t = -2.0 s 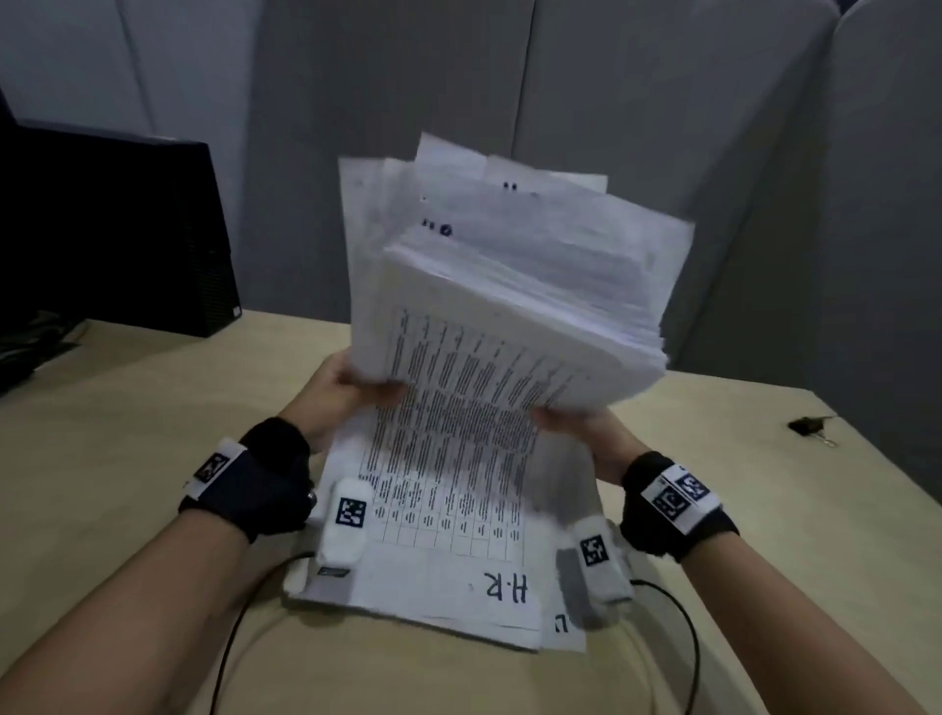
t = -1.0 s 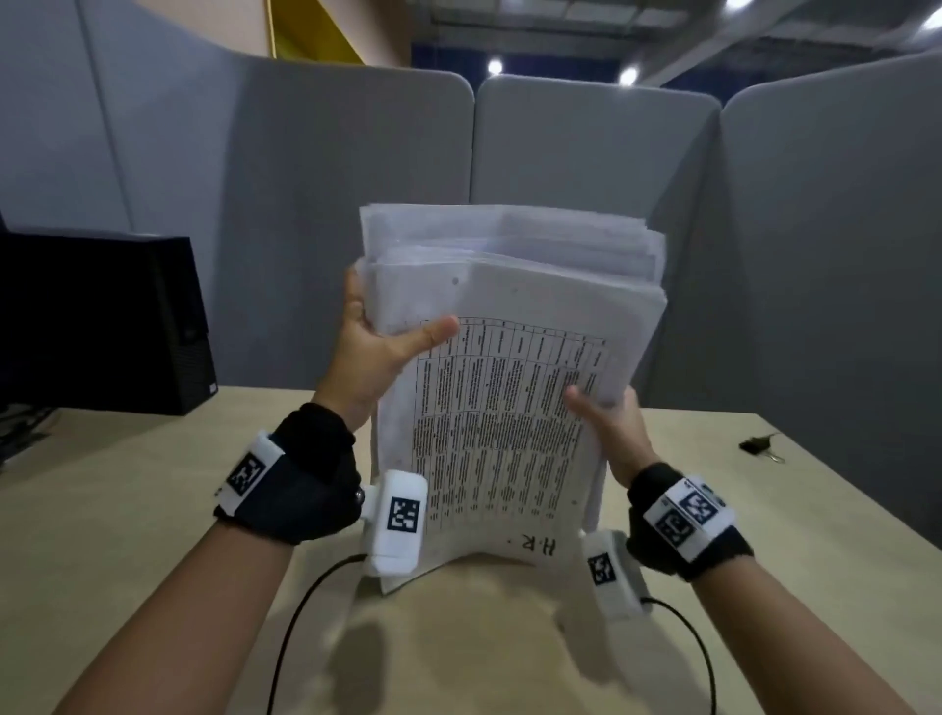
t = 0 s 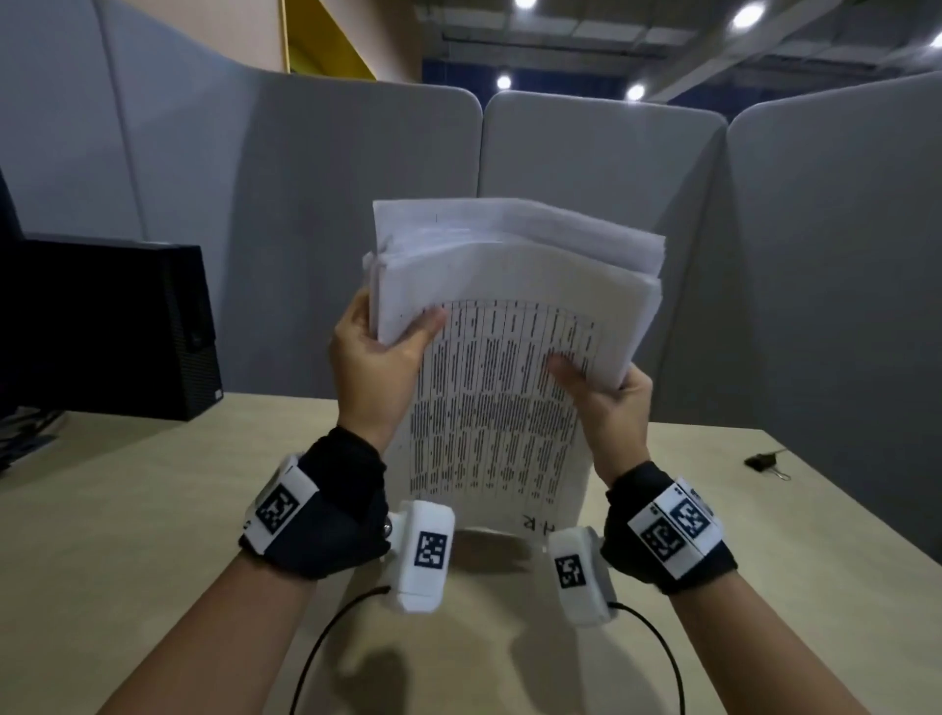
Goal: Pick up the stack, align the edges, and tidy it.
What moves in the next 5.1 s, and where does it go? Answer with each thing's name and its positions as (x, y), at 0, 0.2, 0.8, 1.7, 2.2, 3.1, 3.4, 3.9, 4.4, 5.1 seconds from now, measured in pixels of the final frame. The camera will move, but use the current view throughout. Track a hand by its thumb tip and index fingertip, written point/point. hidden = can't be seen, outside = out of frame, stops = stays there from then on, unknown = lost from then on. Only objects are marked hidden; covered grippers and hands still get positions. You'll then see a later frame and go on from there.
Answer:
stack of printed papers marked H.R: (500, 376) (497, 409) (493, 414) (494, 414) (485, 414) (495, 408) stops
left hand: (440, 310)/(410, 278) (443, 277)/(384, 241) (394, 245)/(375, 234) (444, 274)/(427, 249) (385, 257)/(369, 250) (447, 313)/(402, 282) (435, 303)/(412, 273) (441, 310)/(428, 275) (432, 294)/(415, 277) (453, 303)/(445, 270)
right hand: (549, 371)/(563, 358) (553, 352)/(586, 321) (552, 323)/(589, 260) (556, 320)/(576, 259) (551, 311)/(581, 284) (578, 252)/(584, 255) (589, 264)/(597, 267) (604, 269)/(603, 279) (604, 305)/(573, 300) (571, 331)/(572, 328)

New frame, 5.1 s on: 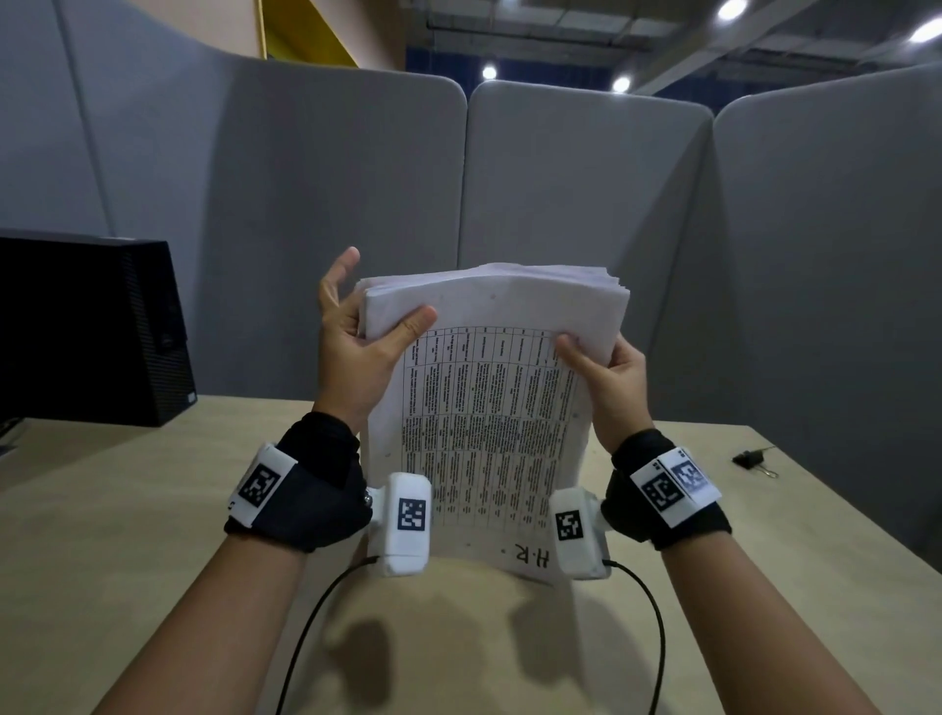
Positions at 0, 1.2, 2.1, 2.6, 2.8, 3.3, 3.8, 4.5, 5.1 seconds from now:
stack of printed papers marked H.R: (483, 417) (487, 421) (533, 406) (517, 414) (506, 478) (504, 484) (501, 488) (500, 478) (491, 485)
left hand: (434, 306)/(424, 272) (427, 385)/(399, 354) (422, 469)/(410, 445) (391, 404)/(376, 378) (400, 458)/(369, 423) (388, 431)/(347, 373) (367, 380)/(362, 377) (354, 388)/(368, 377) (384, 451)/(336, 380)
right hand: (559, 336)/(560, 330) (556, 400)/(552, 373) (572, 319)/(582, 305) (632, 428)/(641, 430) (623, 465)/(624, 448) (622, 449)/(631, 421) (655, 404)/(647, 414) (614, 445)/(638, 392) (612, 446)/(635, 406)

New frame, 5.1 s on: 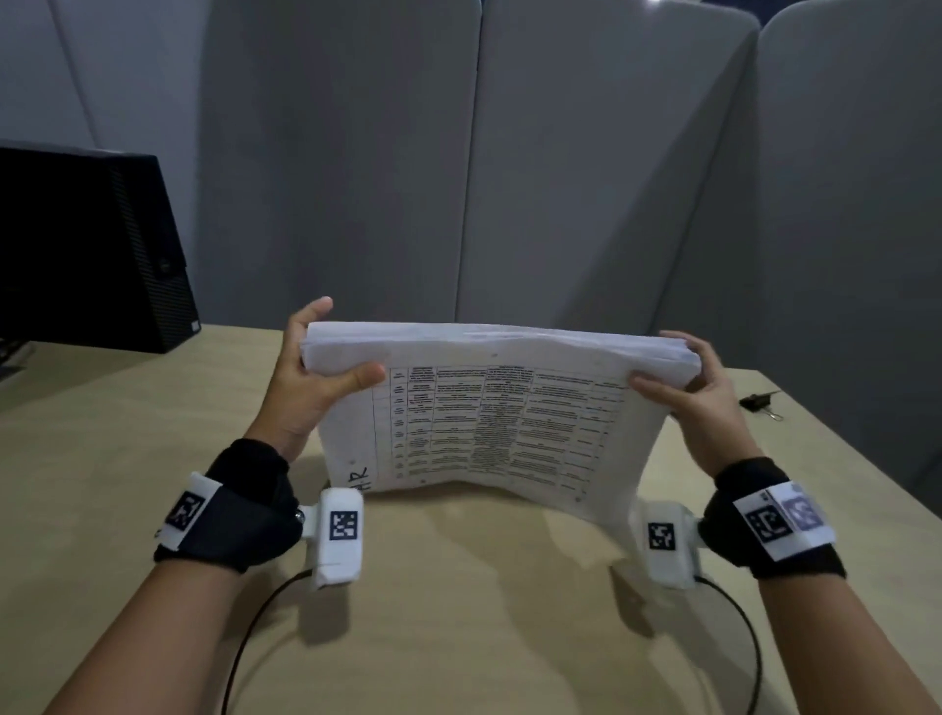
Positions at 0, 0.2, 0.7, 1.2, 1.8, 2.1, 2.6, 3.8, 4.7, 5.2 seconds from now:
stack of printed papers marked H.R: (496, 413) (497, 413) (507, 417) (520, 254) (509, 369) (507, 371) (516, 354) (518, 353) (517, 357) (518, 347)
left hand: (388, 374)/(338, 302) (390, 393)/(375, 356) (408, 424)/(401, 393) (433, 210)/(408, 184) (478, 265)/(423, 170) (484, 265)/(466, 225) (447, 221)/(447, 210) (464, 273)/(449, 250) (432, 242)/(425, 292) (459, 239)/(446, 231)
right hand: (623, 377)/(649, 339) (624, 396)/(623, 352) (465, 379)/(483, 347) (581, 238)/(597, 246) (633, 259)/(627, 228) (590, 268)/(604, 253) (584, 264)/(597, 244) (611, 241)/(601, 249) (621, 245)/(600, 242) (592, 264)/(598, 254)

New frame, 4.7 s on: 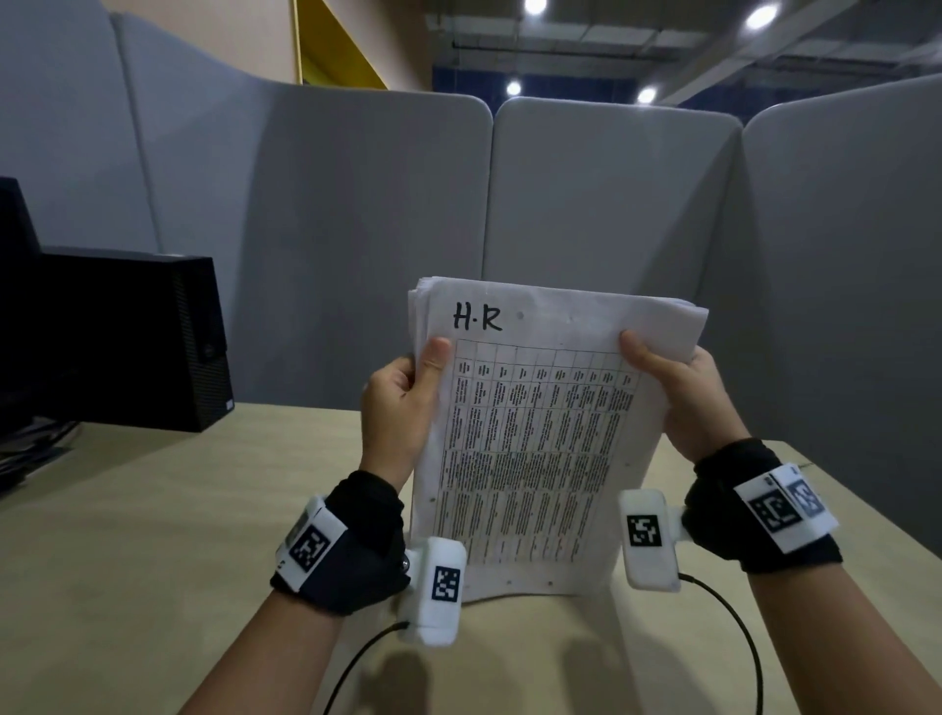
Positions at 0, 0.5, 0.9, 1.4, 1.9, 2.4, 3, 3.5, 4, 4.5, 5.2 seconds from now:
stack of printed papers marked H.R: (537, 442) (537, 431) (536, 442) (538, 436) (541, 438) (538, 439) (550, 451) (529, 421) (500, 488) stops
left hand: (458, 342)/(450, 381) (480, 333)/(468, 326) (486, 349)/(475, 334) (485, 352)/(461, 325) (462, 291)/(460, 272) (453, 291)/(462, 291) (509, 402)/(502, 377) (389, 402)/(375, 378) (398, 435)/(385, 419) (398, 435)/(384, 405) (363, 384)/(373, 374)
right hand: (627, 341)/(609, 331) (603, 355)/(608, 343) (623, 368)/(608, 344) (617, 342)/(632, 330) (648, 305)/(634, 297) (677, 285)/(651, 291) (541, 369)/(543, 333) (641, 384)/(652, 391) (609, 452)/(613, 449) (616, 459)/(611, 441) (709, 403)/(629, 415)

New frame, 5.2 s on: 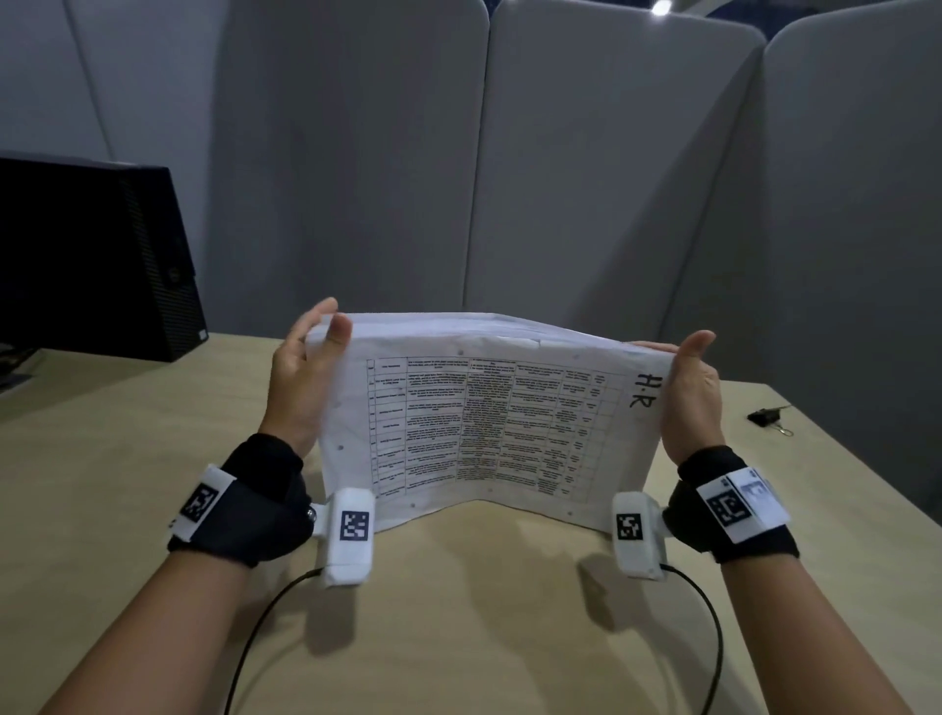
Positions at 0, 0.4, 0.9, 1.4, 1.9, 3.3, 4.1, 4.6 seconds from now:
stack of printed papers marked H.R: (489, 416) (487, 420) (491, 424) (499, 426) (543, 377) (500, 366) (499, 367) (497, 377)
left hand: (337, 307)/(348, 298) (328, 313)/(365, 319) (388, 374)/(361, 329) (401, 401)/(398, 366) (412, 364)/(388, 344) (393, 152)/(434, 182) (454, 345)/(429, 321) (448, 357)/(438, 328)
right hand: (708, 335)/(621, 349) (614, 366)/(632, 326) (608, 377)/(602, 361) (609, 395)/(620, 368) (554, 317)/(573, 324) (630, 187)/(594, 216) (535, 372)/(542, 344) (591, 222)/(600, 183)

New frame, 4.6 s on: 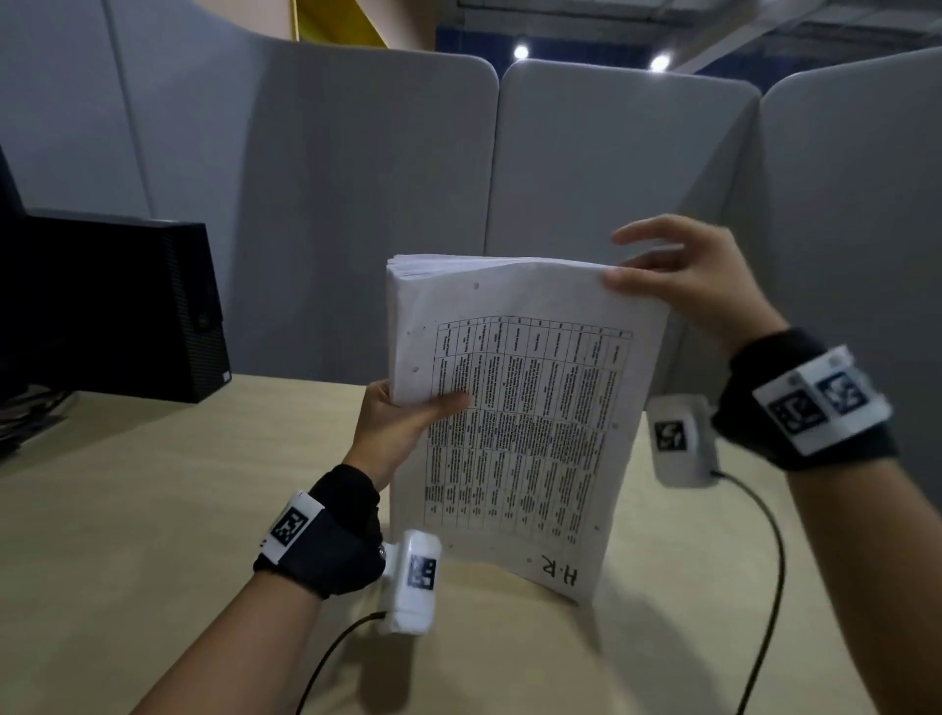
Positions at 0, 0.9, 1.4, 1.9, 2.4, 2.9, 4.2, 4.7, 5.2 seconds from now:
stack of printed papers marked H.R: (512, 423) (534, 426) (531, 457) (531, 458) (518, 456) (542, 356) (535, 408) stops
left hand: (465, 403)/(455, 376) (405, 367)/(397, 357) (429, 395)/(406, 370) (389, 368)/(407, 352) (427, 445)/(415, 424) (452, 244)/(452, 245) (435, 233)/(428, 286) (505, 285)/(478, 266) (486, 310)/(480, 308)
right hand: (599, 278)/(606, 242) (652, 390)/(657, 399) (643, 430)/(643, 417) (648, 432)/(659, 418) (456, 409)/(480, 396) (612, 299)/(603, 309) (672, 251)/(633, 294) (679, 254)/(627, 286) (610, 345)/(605, 326)

